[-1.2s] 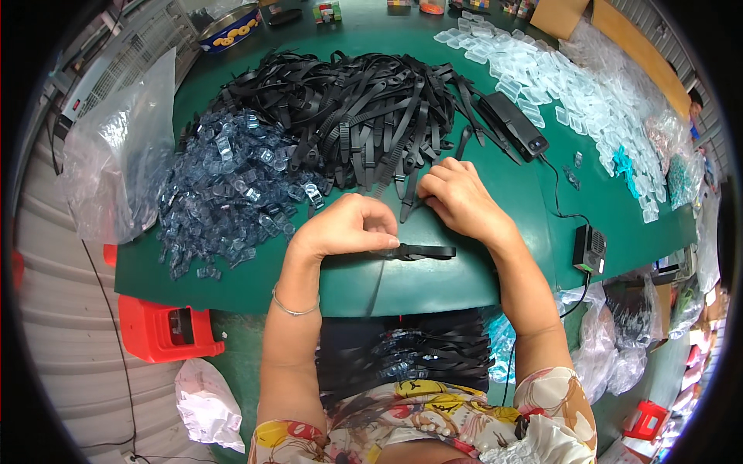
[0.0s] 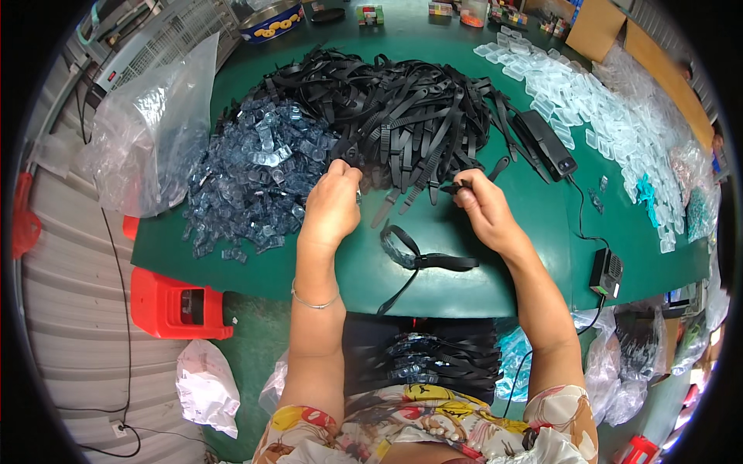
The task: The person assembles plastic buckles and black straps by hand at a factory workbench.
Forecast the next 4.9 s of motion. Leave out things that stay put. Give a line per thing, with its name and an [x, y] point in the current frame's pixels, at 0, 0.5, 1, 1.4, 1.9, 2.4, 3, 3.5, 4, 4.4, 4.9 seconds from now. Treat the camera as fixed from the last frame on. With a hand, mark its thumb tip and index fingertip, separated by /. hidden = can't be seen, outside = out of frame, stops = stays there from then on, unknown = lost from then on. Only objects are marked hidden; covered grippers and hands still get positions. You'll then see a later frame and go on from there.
black ribbed strap: [457, 188] [475, 187] [468, 189] [461, 194] [453, 204] [448, 206] [443, 200] [450, 218] [448, 237] [448, 237] [448, 217]
translucent blue plastic buckle: [358, 195] [372, 194] [422, 174] [435, 189] [431, 190] [429, 193] [431, 198] [438, 197] [432, 214] [425, 223] [421, 222]
left hand: [344, 196]/[355, 177] [361, 197]/[359, 183] [417, 183]/[425, 189] [423, 186]/[429, 196] [413, 181]/[429, 198] [411, 183]/[423, 202] [434, 204]/[433, 207] [435, 205]/[441, 195] [430, 196]/[432, 201] [427, 200]/[429, 209] [425, 198]/[427, 207]
right hand: [459, 193]/[458, 185] [465, 194]/[457, 183] [465, 193]/[450, 181] [456, 200]/[441, 186] [444, 212]/[439, 193] [444, 213]/[440, 194] [450, 206]/[454, 204] [454, 197]/[445, 199] [440, 215]/[435, 202] [444, 221]/[439, 209] [450, 211]/[442, 197]

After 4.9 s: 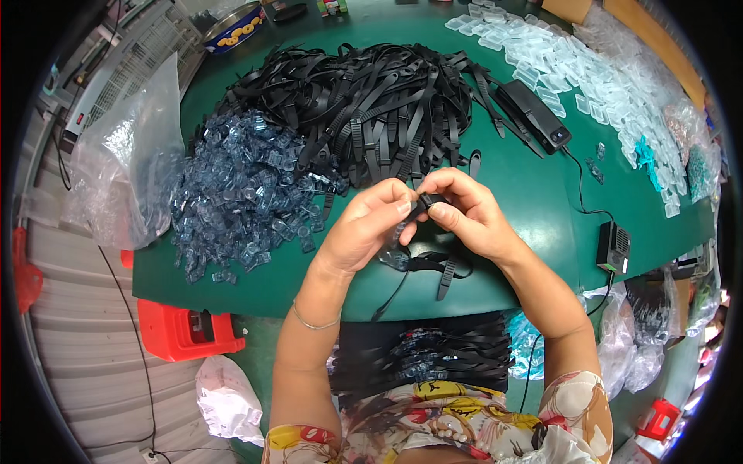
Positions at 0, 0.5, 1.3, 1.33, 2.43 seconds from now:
black ribbed strap: [433, 215] [437, 226] [435, 220] [436, 218] [445, 263]
translucent blue plastic buckle: [401, 226] [404, 216] [409, 201] [409, 200] hidden
left hand: [404, 197]/[408, 206] [419, 213]/[414, 212] [423, 210]/[416, 206] [422, 209]/[415, 208] [429, 234]/[426, 248]
right hand: [434, 208]/[424, 192] [430, 221]/[421, 202] [440, 195]/[444, 209] [440, 194]/[444, 208] [439, 223]/[446, 242]

